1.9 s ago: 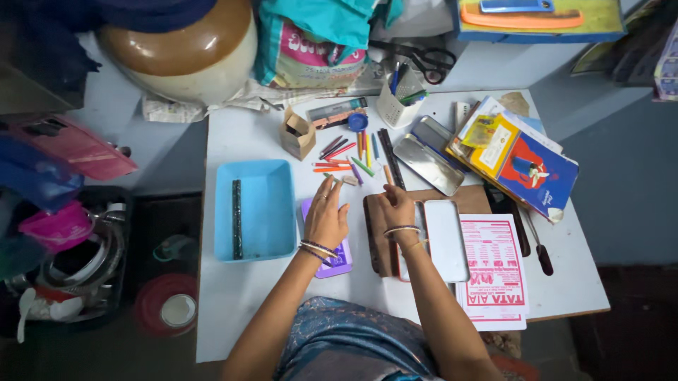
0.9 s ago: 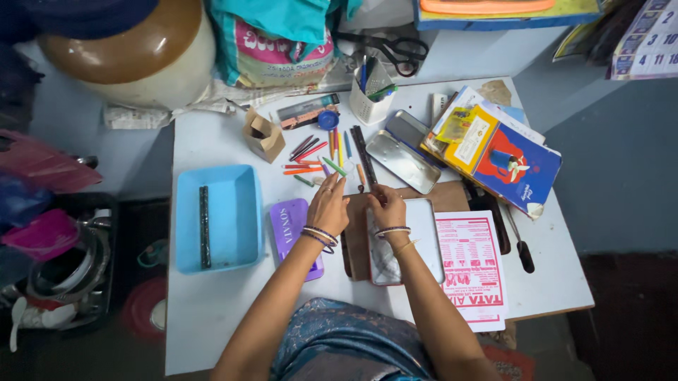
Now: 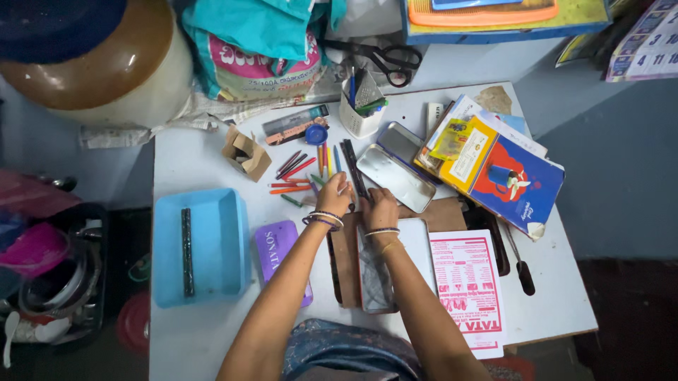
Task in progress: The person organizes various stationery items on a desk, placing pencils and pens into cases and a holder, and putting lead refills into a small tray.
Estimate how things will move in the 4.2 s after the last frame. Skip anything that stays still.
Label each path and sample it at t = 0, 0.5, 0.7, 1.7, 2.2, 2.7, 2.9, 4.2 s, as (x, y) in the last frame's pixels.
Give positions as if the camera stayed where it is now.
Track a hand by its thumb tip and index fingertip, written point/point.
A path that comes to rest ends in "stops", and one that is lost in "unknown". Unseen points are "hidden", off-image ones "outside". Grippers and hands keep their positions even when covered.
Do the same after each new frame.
black pencil: (355, 169) (355, 167) (357, 167) (353, 166) (342, 174) (328, 181) (323, 181) (239, 206)
left hand: (349, 185)/(344, 173) (350, 185)/(347, 174) (350, 184)/(347, 173) (349, 186)/(345, 172) (349, 195)/(341, 178) (335, 200)/(329, 188) (328, 201)/(326, 193) (259, 225)/(247, 209)
right hand: (363, 200)/(369, 190) (364, 197)/(367, 193) (363, 195)/(366, 193) (356, 199)/(362, 199) (344, 213)/(351, 207) (337, 221)/(338, 218) (329, 228)/(329, 223) (247, 255)/(252, 247)

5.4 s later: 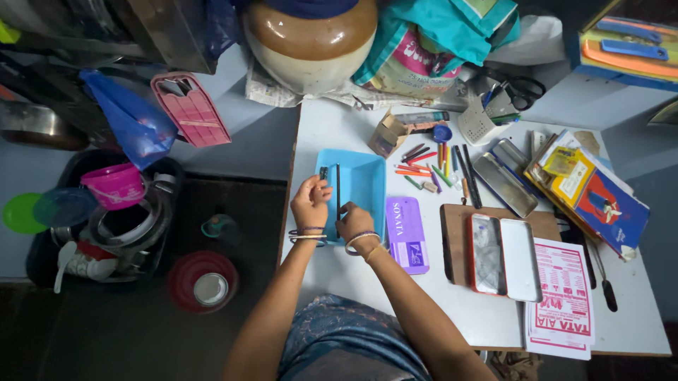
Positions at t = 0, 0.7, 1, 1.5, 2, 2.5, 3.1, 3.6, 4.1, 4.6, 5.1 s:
left hand: (318, 186)/(319, 176) (317, 187)/(318, 177) (316, 187)/(318, 178) (325, 191)/(325, 181) (329, 188)/(329, 181) (342, 191)/(339, 184) (389, 198)/(388, 189) (430, 201)/(429, 192) (451, 202)/(452, 193) (461, 199)/(458, 188) (464, 192)/(459, 184)
right hand: (338, 223)/(342, 212) (326, 225)/(332, 211) (326, 224)/(331, 211) (329, 214)/(332, 205) (336, 210)/(333, 197) (358, 223)/(358, 213) (404, 223)/(405, 213) (439, 221)/(440, 213) (462, 218)/(466, 210) (482, 215)/(484, 209) (484, 206)/(486, 201)

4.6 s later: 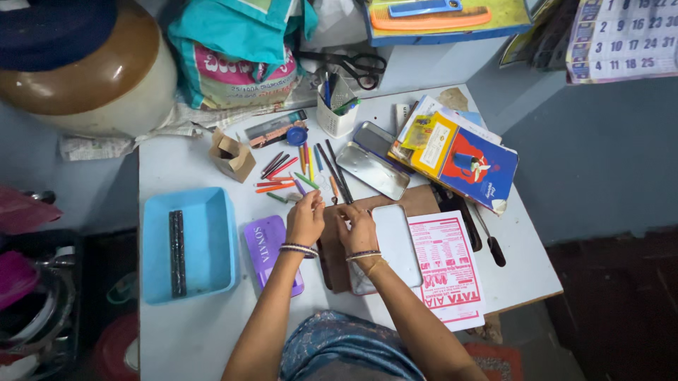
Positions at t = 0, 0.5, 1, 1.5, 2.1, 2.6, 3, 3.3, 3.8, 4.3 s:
black pencil: (333, 173) (333, 173) (333, 173) (332, 173) (331, 173) (333, 173) (326, 178) (327, 181) (321, 186) (311, 185)
left hand: (322, 204)/(318, 192) (335, 190)/(330, 183) (331, 185)/(328, 177) (331, 187)/(328, 178) (329, 188)/(327, 179) (327, 186)/(323, 177) (328, 186)/(323, 177) (329, 190)/(322, 180) (327, 198)/(316, 183) (318, 204)/(306, 190)
right hand: (338, 218)/(339, 211) (348, 203)/(350, 198) (346, 202)/(347, 197) (342, 202)/(346, 196) (339, 199)/(346, 200) (342, 202)/(346, 201) (336, 211)/(342, 206) (333, 216)/(340, 211) (327, 225)/(333, 220) (310, 233)/(317, 226)

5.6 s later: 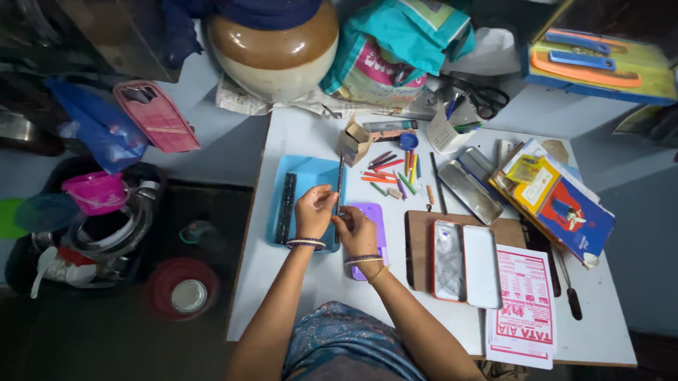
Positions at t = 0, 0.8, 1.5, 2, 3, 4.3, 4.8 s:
black pencil: (339, 190) (299, 197) (291, 193) (290, 192) (300, 204) stops
left hand: (335, 196)/(331, 187) (285, 197)/(288, 188) (279, 195)/(280, 186) (279, 195)/(281, 187) (280, 196)/(282, 188) (293, 201)/(294, 192) (316, 202)/(319, 194)
right hand: (335, 218)/(340, 209) (300, 224)/(308, 217) (296, 222)/(304, 218) (294, 224)/(302, 217) (294, 223)/(298, 210) (299, 211)/(299, 199) (321, 214)/(322, 200)

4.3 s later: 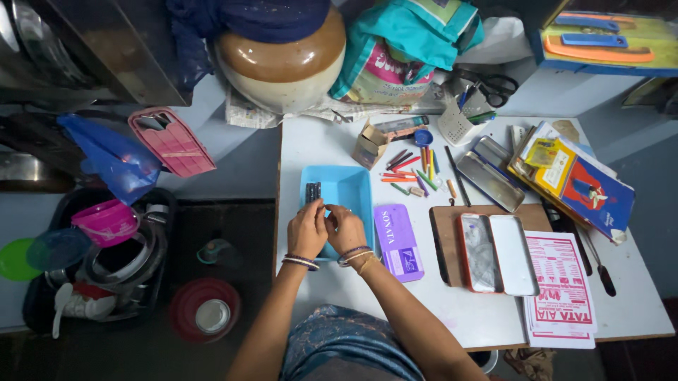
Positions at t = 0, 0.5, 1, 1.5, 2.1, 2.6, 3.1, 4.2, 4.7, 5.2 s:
left hand: (322, 211)/(322, 201) (347, 209)/(348, 200) (386, 208)/(389, 199) (425, 203)/(427, 194) (452, 189)/(454, 179) (451, 183)/(453, 172) (448, 180)/(448, 169) (450, 187)/(444, 169) (444, 178)/(436, 168) (448, 174)/(440, 163)
right hand: (327, 220)/(326, 207) (352, 220)/(352, 206) (394, 218)/(396, 204) (428, 213)/(431, 202) (459, 207)/(460, 199) (462, 204)/(464, 199) (458, 206)/(462, 202) (456, 202)/(459, 206) (457, 210)/(456, 210) (448, 213)/(449, 208)

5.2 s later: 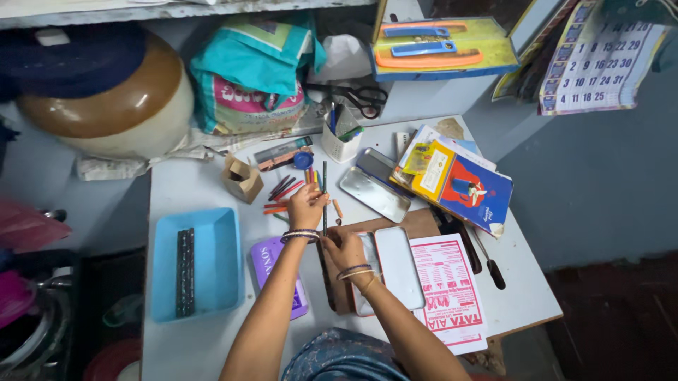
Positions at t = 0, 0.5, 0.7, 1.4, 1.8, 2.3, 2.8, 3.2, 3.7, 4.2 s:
black pencil: (324, 198) (278, 209) (261, 216) (230, 239) (226, 234) (213, 231) (215, 235) (218, 236) (219, 246) (214, 248)
left hand: (327, 196)/(319, 185) (284, 206)/(277, 194) (268, 211)/(259, 201) (239, 235)/(229, 221) (237, 235)/(229, 221) (226, 242)/(218, 226) (228, 248)/(219, 233) (221, 248)/(223, 241) (217, 249)/(221, 243) (207, 247)/(210, 247)
right hand: (324, 239)/(328, 232) (281, 255)/(286, 246) (267, 261)/(272, 251) (234, 280)/(239, 266) (231, 277)/(233, 263) (223, 280)/(221, 269) (222, 273)/(224, 259) (220, 270)/(224, 266) (219, 271)/(221, 269) (219, 281)/(220, 270)

